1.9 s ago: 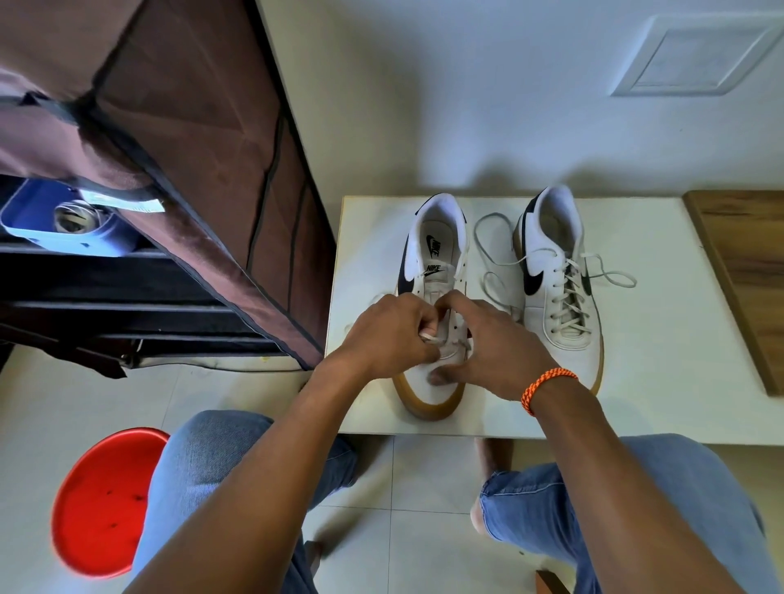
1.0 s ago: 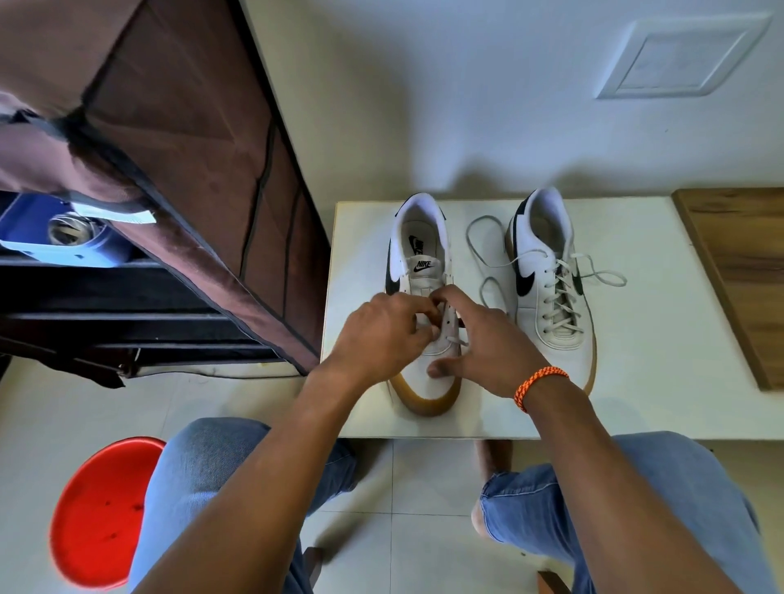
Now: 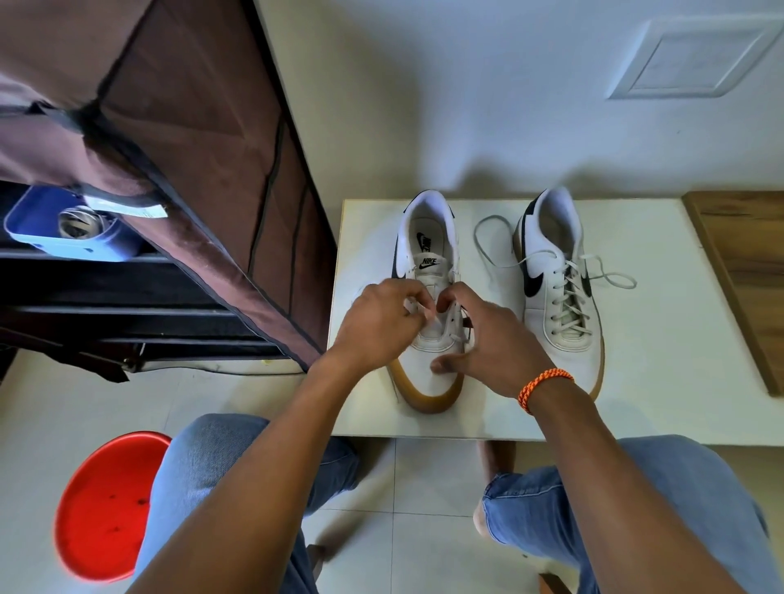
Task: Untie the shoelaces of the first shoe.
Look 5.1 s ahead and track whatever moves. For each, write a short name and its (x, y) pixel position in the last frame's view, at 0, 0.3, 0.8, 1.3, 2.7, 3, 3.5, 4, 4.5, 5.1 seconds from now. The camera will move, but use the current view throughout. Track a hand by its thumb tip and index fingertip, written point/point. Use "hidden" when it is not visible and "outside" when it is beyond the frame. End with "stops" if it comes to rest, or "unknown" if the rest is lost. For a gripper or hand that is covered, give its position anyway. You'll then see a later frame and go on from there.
white shoelace: (423, 312) (418, 314) (424, 321) (411, 300) (420, 316) (423, 312) (430, 321) (428, 322) (393, 326) (418, 322)
left hand: (424, 313)/(431, 316) (409, 299)/(425, 304) (432, 328)/(439, 321) (388, 279)/(400, 283) (433, 322)/(443, 316) (418, 297)/(418, 297) (433, 316)/(435, 318) (405, 315)/(423, 316) (368, 295)/(379, 296) (410, 292)/(395, 309)
right hand: (426, 369)/(440, 309) (428, 369)/(443, 312) (427, 369)/(441, 309) (429, 368)/(444, 313) (426, 369)/(440, 307) (426, 369)/(445, 313) (450, 349)/(440, 313) (449, 343)/(451, 318) (457, 328)/(448, 317) (417, 318)/(426, 323)

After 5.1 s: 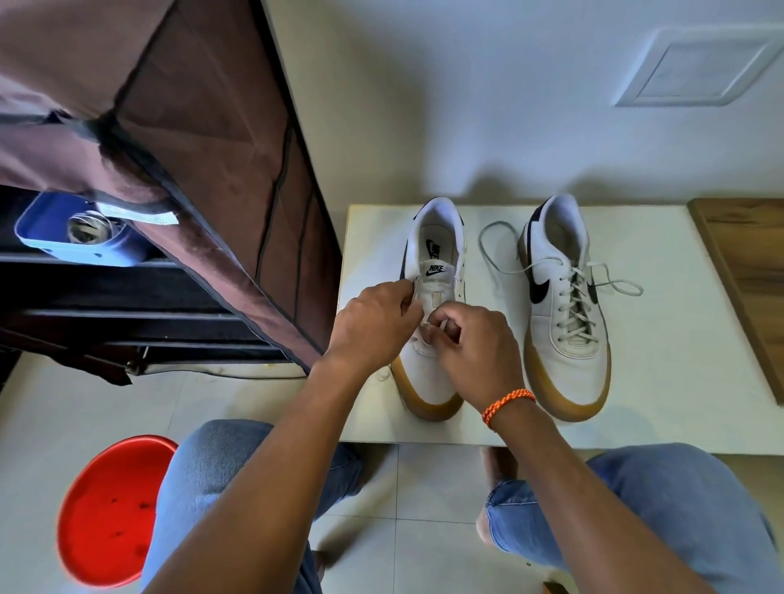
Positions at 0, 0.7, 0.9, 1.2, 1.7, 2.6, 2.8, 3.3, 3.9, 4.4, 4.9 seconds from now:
white shoelace: (424, 328) (427, 317) (429, 317) (441, 327) (436, 321) (437, 308) (436, 315) (429, 314) (431, 320) (443, 316) (425, 328)
right hand: (422, 324)/(431, 330) (431, 330)/(423, 332) (444, 331)/(437, 338) (487, 308)/(481, 307) (455, 316)/(455, 322) (433, 325)/(431, 323) (456, 306)/(456, 311) (435, 326)/(428, 328) (439, 327)/(426, 325) (481, 301)/(483, 308) (435, 326)/(430, 328)

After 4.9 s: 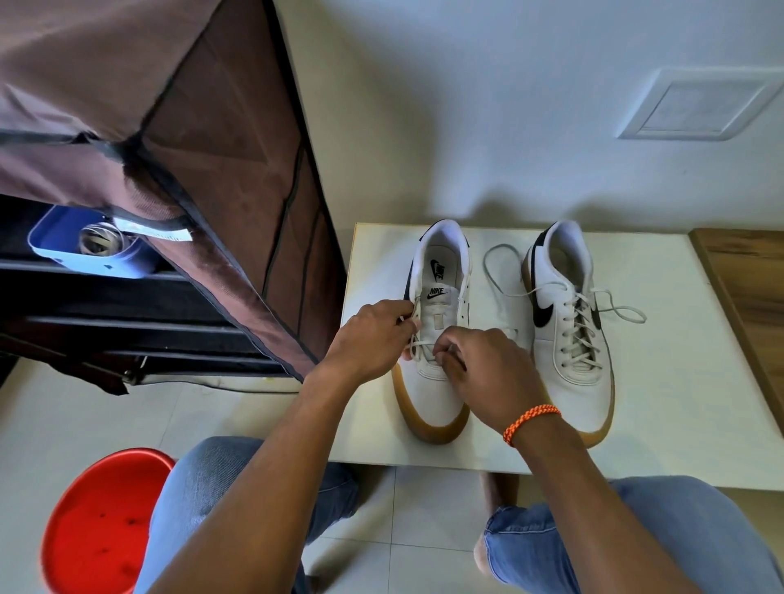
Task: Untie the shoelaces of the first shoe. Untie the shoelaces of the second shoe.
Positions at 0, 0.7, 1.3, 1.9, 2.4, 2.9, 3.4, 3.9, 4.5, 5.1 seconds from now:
white shoelace: (429, 349) (443, 339) (405, 350) (430, 309) (449, 290) (482, 300) (429, 298) (427, 307) (384, 321) (227, 380)
left hand: (410, 322)/(406, 338) (402, 325)/(403, 339) (406, 298)/(412, 355) (436, 295)/(440, 283) (447, 279)/(443, 268) (411, 310)/(427, 303) (408, 302)/(407, 286) (375, 282)/(397, 311) (344, 313)/(357, 309) (110, 417)/(131, 403)
right hand: (439, 347)/(434, 350) (478, 329)/(485, 335) (425, 343)/(408, 337) (444, 313)/(444, 281) (442, 309)/(434, 300) (526, 285)/(517, 275) (402, 318)/(392, 311) (402, 300)/(398, 319) (338, 345)/(340, 352) (108, 428)/(123, 435)

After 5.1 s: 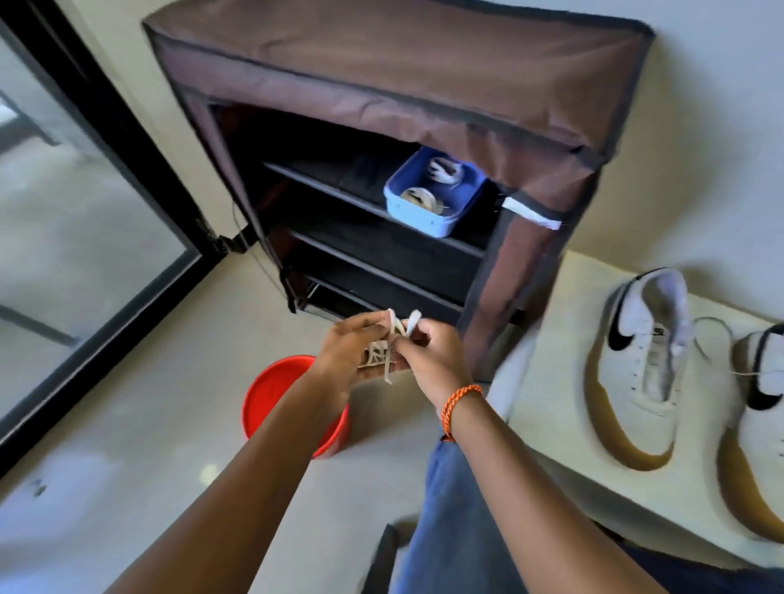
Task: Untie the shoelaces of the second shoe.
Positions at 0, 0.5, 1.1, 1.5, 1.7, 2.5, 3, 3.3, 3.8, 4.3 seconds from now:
white Nike sneaker: (638, 367) (638, 367) (638, 367) (638, 367) (638, 367) (604, 350) (611, 342) stops
white Nike sneaker: (760, 435) (760, 435) (760, 435) (760, 435) (760, 435) (760, 435) (760, 435) (737, 422) (709, 419) (704, 418)
white shoelace: (392, 337) (310, 384) (306, 409) (306, 409) (306, 409) (306, 409) hidden hidden hidden hidden
white shoelace: (729, 361) (729, 361) (729, 361) (729, 361) (729, 361) (729, 361) (729, 361) (729, 361) (769, 406) (760, 398)
left hand: (387, 330)/(395, 326) (277, 380)/(291, 362) (345, 345)/(357, 335) (530, 335)/(548, 336) (610, 348)/(632, 352) (608, 328)/(597, 291) outside outside (781, 420)/outside (772, 419)/(770, 353)
right hand: (389, 337)/(393, 346) (303, 378)/(297, 369) (380, 351)/(365, 344) (576, 330)/(565, 322) (653, 351)/(651, 338) (646, 337)/(659, 325) outside outside outside/(783, 367) (779, 374)/(761, 375)

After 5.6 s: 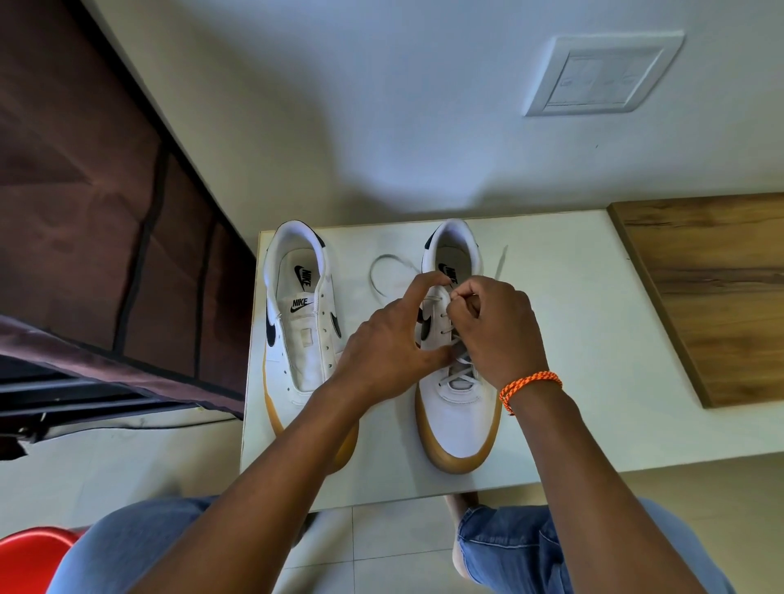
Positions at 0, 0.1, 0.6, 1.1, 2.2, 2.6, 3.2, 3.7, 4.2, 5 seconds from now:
right hand: (458, 293)/(453, 304) (459, 290)/(455, 299) (507, 276)/(494, 275) (458, 290)/(449, 296) (489, 277)/(474, 267) (484, 278)/(474, 282) (499, 275)/(484, 283) (487, 279)/(475, 288) (465, 287)/(456, 292) (459, 291)/(466, 283)

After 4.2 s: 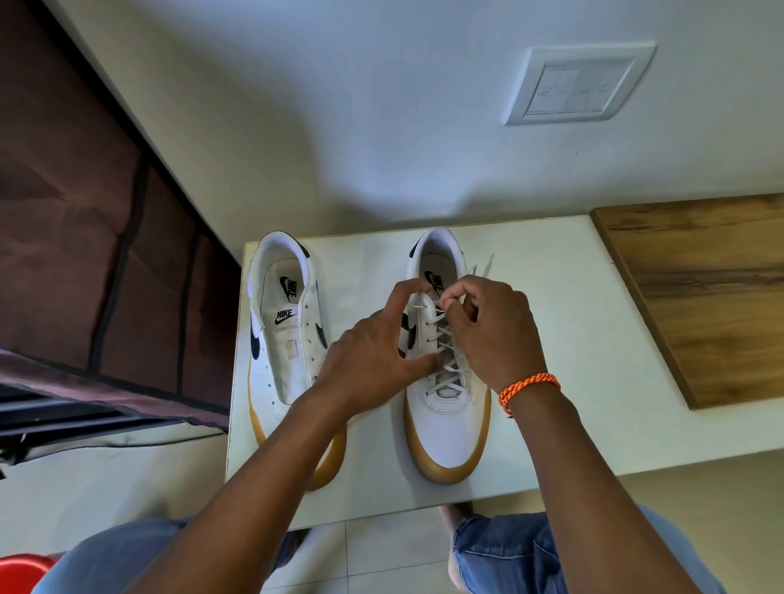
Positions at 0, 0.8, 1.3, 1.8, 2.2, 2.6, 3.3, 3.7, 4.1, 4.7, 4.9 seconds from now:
left hand: (454, 353)/(426, 283) (450, 353)/(426, 283) (453, 348)/(423, 287) (449, 342)/(424, 294) (445, 341)/(421, 288) (442, 345)/(417, 292) (443, 306)/(442, 302) (436, 294)/(442, 295) (397, 278)/(406, 278) (435, 286)/(445, 296) (405, 272)/(413, 267)
right hand: (450, 294)/(441, 300) (444, 299)/(452, 290) (449, 292)/(454, 292) (447, 295)/(448, 294) (434, 299)/(425, 305) (479, 276)/(470, 287) (505, 315)/(504, 323) (435, 335)/(443, 285) (439, 335)/(454, 285) (440, 338)/(461, 289) (440, 324)/(460, 291)

